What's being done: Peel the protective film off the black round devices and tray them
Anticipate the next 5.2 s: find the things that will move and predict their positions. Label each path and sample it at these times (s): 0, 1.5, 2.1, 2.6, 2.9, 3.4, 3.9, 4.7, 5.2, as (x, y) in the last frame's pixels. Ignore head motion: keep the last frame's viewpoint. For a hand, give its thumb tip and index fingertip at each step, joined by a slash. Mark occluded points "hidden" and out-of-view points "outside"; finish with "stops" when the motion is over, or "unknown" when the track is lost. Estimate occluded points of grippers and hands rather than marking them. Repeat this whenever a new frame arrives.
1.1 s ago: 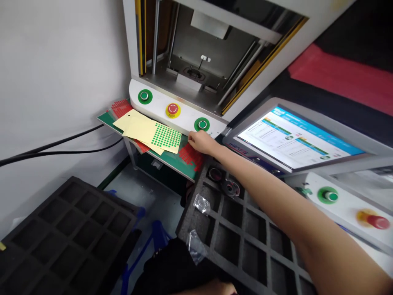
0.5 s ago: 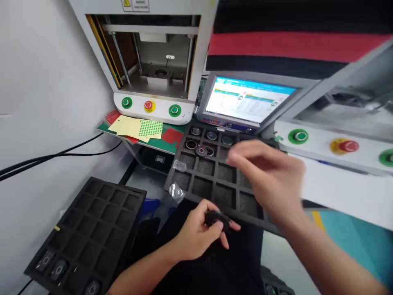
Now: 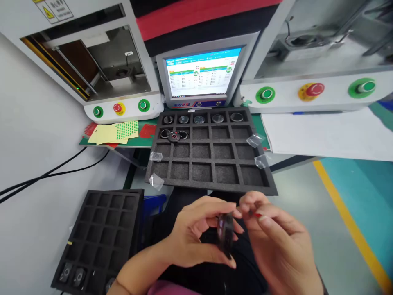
black round smartwatch device: (225, 234) (235, 222) (236, 221) (221, 203) (220, 203) (227, 206) (232, 210) (226, 204) (222, 206)
small red sticker: (259, 216) hidden hidden (225, 201) (219, 192) (230, 201) hidden hidden (217, 191)
left hand: (241, 282)/(233, 204) (249, 252)/(249, 203) (247, 251)/(251, 203) (228, 224)/(227, 181) (221, 202)/(237, 205) (227, 213)/(238, 208) (234, 223)/(243, 193) (226, 212)/(238, 198) (212, 196)/(228, 214)
right hand: (257, 214)/(256, 222) (247, 236)/(250, 249) (247, 227)/(252, 246) (244, 207)/(232, 213) (235, 196)/(224, 188) (225, 202)/(221, 194) (234, 200)/(238, 204) (229, 192)/(232, 199) (224, 223)/(249, 181)

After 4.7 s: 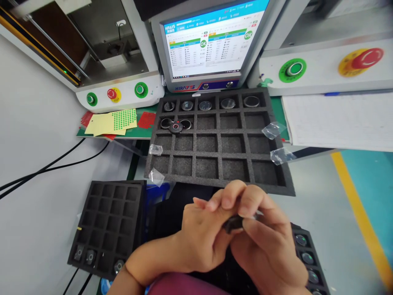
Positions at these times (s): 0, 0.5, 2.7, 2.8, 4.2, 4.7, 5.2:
black round smartwatch device: (236, 223) (231, 224) hidden hidden hidden hidden (252, 86)
black round smartwatch device: (176, 127) (176, 127) (178, 123) (177, 121) hidden hidden (171, 110)
left hand: (235, 228)/(251, 211) (218, 210)/(237, 229) (174, 133)/(178, 123) (175, 132)/(177, 123) unknown
right hand: (242, 212)/(247, 223) (232, 244)/(274, 202) unknown

